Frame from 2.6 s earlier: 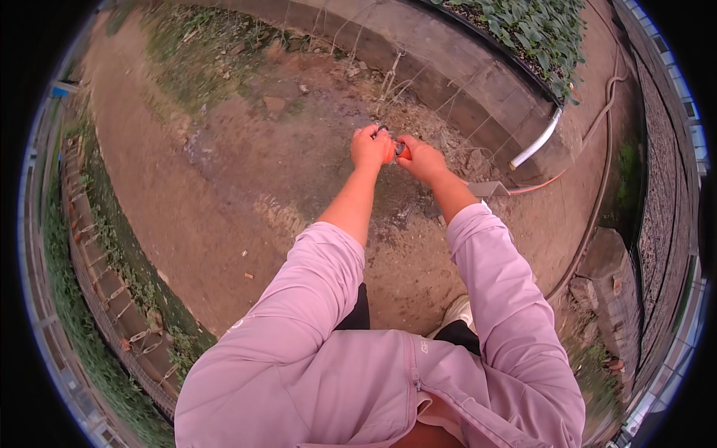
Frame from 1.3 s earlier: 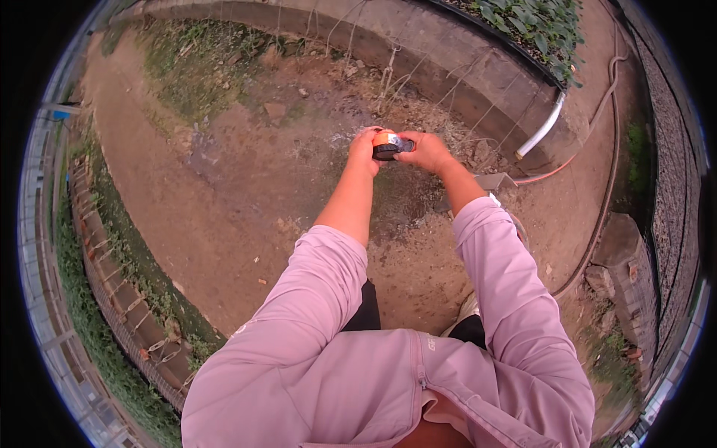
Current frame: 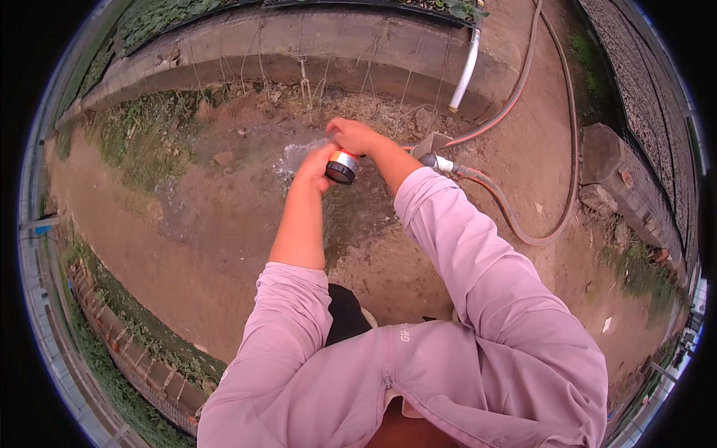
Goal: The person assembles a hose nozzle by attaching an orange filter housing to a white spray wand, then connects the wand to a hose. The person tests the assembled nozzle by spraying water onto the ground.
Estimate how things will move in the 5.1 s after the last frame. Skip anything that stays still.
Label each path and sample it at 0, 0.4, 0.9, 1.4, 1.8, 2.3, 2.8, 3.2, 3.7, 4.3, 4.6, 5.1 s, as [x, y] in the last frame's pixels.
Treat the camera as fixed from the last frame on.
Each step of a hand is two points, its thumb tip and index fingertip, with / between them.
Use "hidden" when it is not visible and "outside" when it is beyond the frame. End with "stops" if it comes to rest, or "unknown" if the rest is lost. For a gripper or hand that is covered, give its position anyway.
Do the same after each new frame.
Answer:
orange nozzle housing: [343, 160] [335, 159] [340, 166] [339, 169] [332, 154] [348, 163] [448, 56] [529, 41] [505, 49] [509, 49] [523, 43] [520, 43]
black-rimmed spray cap with metal screen: [339, 172] [336, 172] [334, 178] [335, 181] [336, 167] [358, 178] [451, 76] [536, 54] [508, 47] [509, 46] [524, 38] [521, 38]
small black rubber washer: hidden hidden hidden hidden hidden hidden [338, 152] [340, 171] [342, 194] [337, 191] stops
left hand: [337, 144]/[345, 146] [333, 144]/[343, 145] [341, 141]/[341, 144] [334, 148]/[337, 150] [313, 142]/[327, 147] [326, 154]/[328, 152] [330, 148]/[335, 141] [337, 163]/[334, 161] [337, 187]/[333, 185] stops
right hand: [331, 139]/[328, 134] [352, 148]/[339, 137] [425, 171]/[416, 182] [417, 188]/[411, 201] [374, 183]/[376, 183] [365, 149]/[361, 151] [463, 62]/[454, 57] [520, 46]/[540, 39] [502, 53]/[508, 35] [506, 48]/[513, 34] [513, 42]/[523, 32] [505, 51]/[516, 37]

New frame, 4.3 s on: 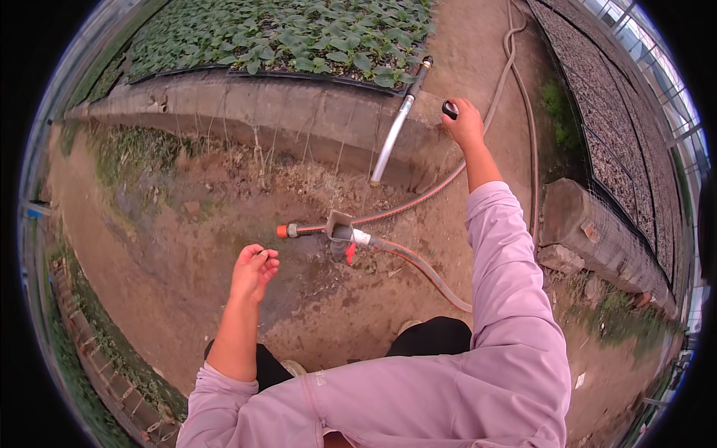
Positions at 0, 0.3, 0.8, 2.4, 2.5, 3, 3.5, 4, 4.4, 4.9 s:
orange nozzle housing: [450, 112] [462, 103] [462, 104] hidden hidden [258, 215] [237, 216] [279, 234] [275, 232] [283, 231]
black-rimmed spray cap with metal screen: [450, 109] [465, 98] [463, 99] [254, 232] [256, 231] [250, 231] [246, 231] [287, 248] [290, 236] [299, 226]
small black rubber washer: [264, 254] [264, 253] [265, 253] [226, 227] [228, 228] [226, 205] [221, 207] [365, 134] [439, 122] [417, 125]
left hand: [264, 250]/[261, 247] [265, 249]/[262, 246] [264, 250]/[261, 247] [238, 220]/[236, 214] [238, 220]/[237, 213] [236, 205]/[246, 205] [226, 205]/[239, 202] [269, 214]/[292, 217] [269, 232]/[283, 215] [306, 251]/[286, 207]
right hand: [446, 112]/[455, 95] [452, 104]/[463, 91] [444, 115]/[457, 98] [252, 188]/[238, 221] [255, 189]/[241, 219] [269, 199]/[264, 208] [229, 223]/[236, 204] [368, 140]/[370, 139] [449, 115]/[453, 117] [287, 207]/[301, 218]

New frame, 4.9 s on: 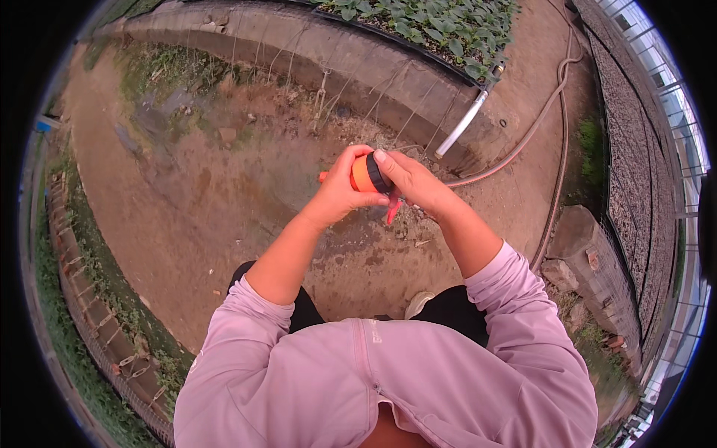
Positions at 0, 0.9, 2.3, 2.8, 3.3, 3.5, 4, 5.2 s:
orange nozzle housing: [362, 174] hidden [333, 167] [344, 177] [345, 180] [342, 178] [347, 186] [341, 186]
black-rimmed spray cap with metal screen: [380, 172] hidden [342, 163] [354, 175] [354, 178] [353, 174] [356, 186] [352, 183]
left hand: [385, 197]/[369, 152] [359, 187]/[347, 174] [352, 181]/[327, 159] [358, 196]/[338, 165] [359, 202]/[340, 169] [358, 202]/[340, 167] [359, 210]/[344, 171] [359, 210]/[360, 173]
right hand: [381, 151]/[376, 166] [352, 164]/[358, 169] [337, 166]/[349, 151] [351, 184]/[359, 164] [355, 183]/[359, 160] [355, 176]/[361, 158] [352, 181]/[352, 170] [354, 199]/[344, 166]

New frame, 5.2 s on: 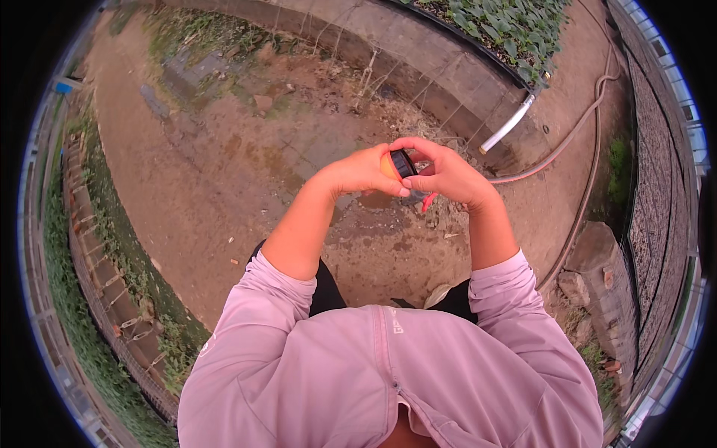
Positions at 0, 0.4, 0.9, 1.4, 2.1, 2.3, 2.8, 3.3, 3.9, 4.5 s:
orange nozzle housing: [389, 167] [396, 166] [393, 152] [394, 144] [395, 175] [394, 188] [359, 151] [351, 157] [368, 176] [374, 167]
black-rimmed spray cap with metal screen: [403, 165] [407, 166] [431, 135] [441, 127] [441, 140] [420, 152] [360, 121] [355, 126] [377, 140] [375, 129]
left hand: [407, 194]/[408, 156] [403, 189]/[393, 154] [397, 170]/[408, 144] [403, 181]/[405, 116] [394, 134]/[415, 154] [402, 151]/[412, 151] [354, 127]/[364, 133] [349, 133]/[361, 139] [371, 144]/[381, 151] [366, 135]/[374, 138]
right hand: [405, 181]/[396, 147] [407, 166]/[405, 152] [451, 145]/[434, 108] [447, 137]/[440, 101] [443, 127]/[436, 121] [423, 139]/[413, 130] [517, 131]/[509, 134] [540, 142]/[546, 134] [540, 125]/[546, 122] [543, 126]/[549, 125]

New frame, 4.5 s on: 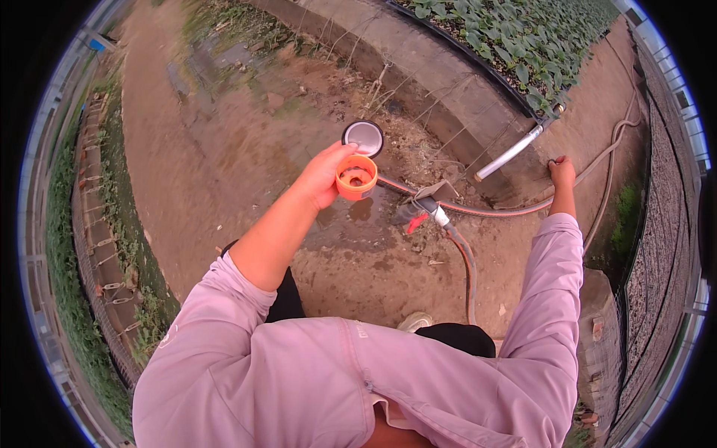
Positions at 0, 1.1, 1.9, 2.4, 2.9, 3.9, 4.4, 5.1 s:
orange nozzle housing: [356, 177] [358, 156] [345, 146] [357, 150] [350, 145] [350, 146] [350, 151] [343, 174]
black-rimmed spray cap with metal screen: [363, 139] [350, 113] [339, 107] [358, 113] [347, 107] [346, 109] [353, 110] [350, 145]
left hand: [353, 143]/[362, 148] [336, 117]/[353, 111] [326, 110]/[340, 105] [342, 114]/[357, 112] [335, 112]/[349, 108] [335, 114]/[347, 114] [340, 115]/[347, 117] [339, 143]/[338, 150]
right hand: [550, 162]/[557, 161] [373, 189]/[383, 148] [323, 169]/[341, 138] [332, 169]/[346, 147] [326, 160]/[344, 138] [333, 164]/[352, 147] [366, 185]/[354, 155] [393, 230]/[392, 226]

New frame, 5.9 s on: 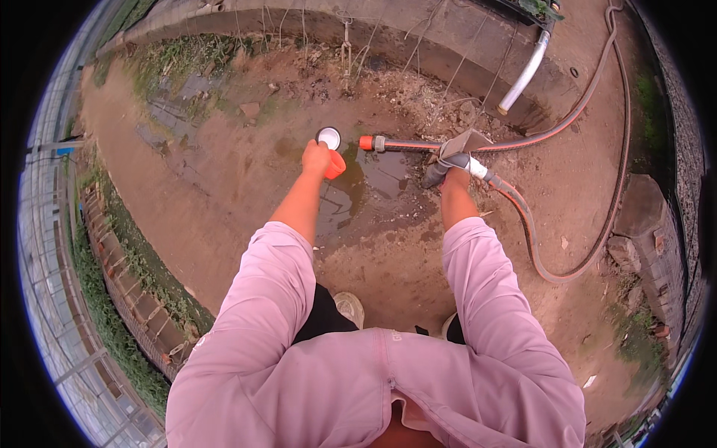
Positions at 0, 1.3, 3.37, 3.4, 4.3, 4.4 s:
orange nozzle housing: [334, 165] [329, 156] [336, 147] [337, 150] [323, 168] [339, 183]
black-rimmed spray cap with metal screen: [328, 139] [323, 133] [342, 112] [338, 115] [323, 119] [343, 131]
left hand: [322, 139]/[320, 144] [318, 136]/[320, 137] [336, 117]/[339, 104] [334, 118]/[337, 104] [317, 128]/[335, 136] [333, 137]/[351, 146]
right hand: [454, 159]/[446, 169] [378, 213]/[385, 207] [355, 117]/[350, 102] [354, 117]/[348, 102] [478, 137]/[478, 137] [519, 112]/[516, 111]

